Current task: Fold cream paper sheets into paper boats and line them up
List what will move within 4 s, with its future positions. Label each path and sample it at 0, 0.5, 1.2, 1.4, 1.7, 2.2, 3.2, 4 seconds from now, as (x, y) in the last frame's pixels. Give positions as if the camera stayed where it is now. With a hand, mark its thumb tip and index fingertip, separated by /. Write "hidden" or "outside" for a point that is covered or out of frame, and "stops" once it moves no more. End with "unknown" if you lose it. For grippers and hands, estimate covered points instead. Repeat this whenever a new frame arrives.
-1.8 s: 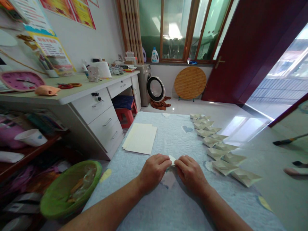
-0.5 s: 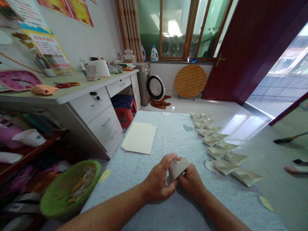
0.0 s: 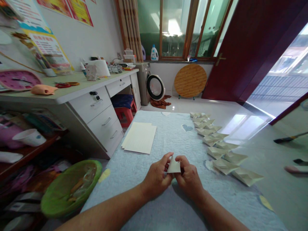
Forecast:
folded cream paper: (174, 166) (176, 171) (171, 169) (171, 169) (170, 172) (170, 168) (171, 165) (171, 160)
left hand: (170, 175)/(175, 155) (173, 176)/(177, 157) (175, 170)/(174, 157) (172, 171)/(174, 157) (169, 164)/(171, 155) (169, 165)/(169, 152) (171, 162)/(172, 158) (168, 166)/(169, 155)
right hand: (176, 171)/(175, 164) (176, 169)/(174, 163) (177, 169)/(168, 162) (177, 167)/(170, 164) (177, 171)/(168, 163) (176, 161)/(175, 159) (179, 164)/(176, 161) (174, 163)/(175, 168)

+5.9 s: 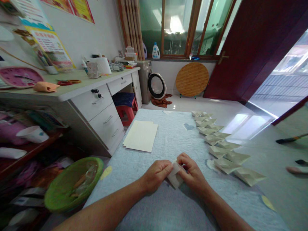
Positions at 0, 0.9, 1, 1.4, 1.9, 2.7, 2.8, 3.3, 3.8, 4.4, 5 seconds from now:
folded cream paper: (175, 175) (173, 169) (173, 165) (171, 163) (174, 170) (175, 171) (174, 171) (173, 173) (176, 174) (171, 167) (174, 168)
left hand: (175, 165)/(172, 177) (175, 168)/(171, 174) (175, 168)/(171, 173) (172, 168)/(170, 161) (170, 170)/(175, 172) (171, 170)/(175, 173) (171, 171)/(178, 170) (171, 173)/(177, 174) (176, 178)/(177, 180) (171, 167)/(168, 169) (174, 166)/(169, 172)
right hand: (176, 167)/(179, 171) (177, 165)/(177, 161) (175, 168)/(177, 158) (177, 166)/(178, 170) (180, 166)/(176, 166) (178, 166)/(178, 169) (178, 166)/(179, 169) (179, 168)/(178, 170) (179, 167)/(179, 170) (174, 172)/(174, 169) (175, 166)/(177, 171)

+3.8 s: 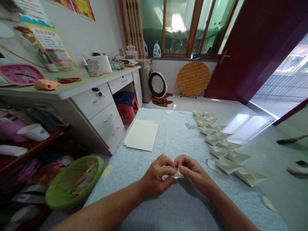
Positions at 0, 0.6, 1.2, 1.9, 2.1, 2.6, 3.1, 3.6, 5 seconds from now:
folded cream paper: (177, 174) (172, 166) (175, 167) (175, 166) stops
left hand: (177, 178)/(178, 179) (172, 166)/(169, 169) (175, 166)/(170, 171) (173, 168)/(170, 173) (173, 169)/(170, 174) (171, 168)/(173, 165) (171, 167)/(174, 166) (170, 164)/(170, 167) (173, 165)/(173, 166)
right hand: (180, 167)/(180, 170) (175, 172)/(175, 168) (176, 165)/(178, 171) (179, 163)/(180, 159) (180, 162)/(180, 159) (180, 161)/(179, 164) (181, 162)/(179, 164) (180, 162)/(179, 165) (179, 162)/(179, 154)

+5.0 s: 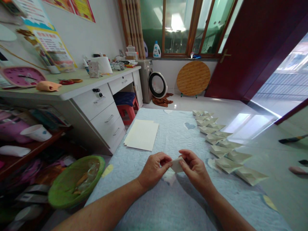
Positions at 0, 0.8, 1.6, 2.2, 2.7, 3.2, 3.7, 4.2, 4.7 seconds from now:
folded cream paper: (177, 165) (178, 167) (179, 168) (179, 169) (176, 163) (172, 170) (174, 168) (173, 164) (175, 172)
left hand: (173, 164)/(173, 165) (173, 166)/(175, 167) (175, 167)/(173, 169) (174, 167)/(173, 171) (174, 162)/(172, 165) (174, 161)/(173, 165) (172, 160)/(169, 163) (173, 163)/(172, 164) (177, 163)/(175, 168)
right hand: (179, 161)/(179, 153) (179, 159)/(179, 163) (179, 159)/(181, 164) (179, 159)/(183, 164) (179, 159)/(181, 165) (175, 164)/(177, 170) (181, 158)/(183, 164) (176, 164)/(178, 170) (176, 162)/(179, 170)

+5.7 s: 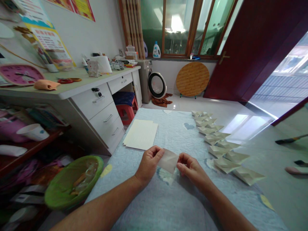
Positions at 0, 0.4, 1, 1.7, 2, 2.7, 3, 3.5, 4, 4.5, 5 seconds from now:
folded cream paper: (168, 160) (172, 159) (173, 163) (173, 164) (171, 158) (172, 165) (172, 166) (171, 167) (171, 167) (171, 166) (173, 166)
left hand: (165, 150)/(163, 156) (177, 166)/(176, 162) (177, 170)/(177, 166) (170, 161)/(170, 151) (170, 160)/(169, 157) (167, 168)/(170, 163) (168, 168)/(169, 170) (164, 165)/(165, 168) (164, 162)/(163, 165) (163, 162)/(161, 164) (170, 171)/(172, 169)
right hand: (175, 164)/(177, 166) (174, 164)/(173, 165) (182, 157)/(186, 166) (179, 161)/(180, 153) (182, 166)/(175, 160) (179, 165)/(176, 169) (177, 166)/(175, 170) (176, 164)/(176, 168) (177, 162)/(177, 165) stops

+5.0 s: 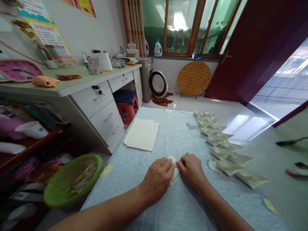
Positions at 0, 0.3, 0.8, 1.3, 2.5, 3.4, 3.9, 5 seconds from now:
left hand: (171, 172)/(174, 170) (170, 175)/(175, 167) (170, 176)/(175, 165) (171, 177)/(177, 166) (170, 176)/(177, 167) (164, 173)/(164, 172) (173, 179)/(173, 170) (161, 174)/(163, 174)
right hand: (178, 161)/(180, 166) (179, 161)/(180, 166) (181, 162)/(181, 167) (182, 162)/(181, 167) (187, 164)/(184, 163) (180, 172)/(177, 176) (179, 172)/(175, 173) (178, 165)/(179, 166)

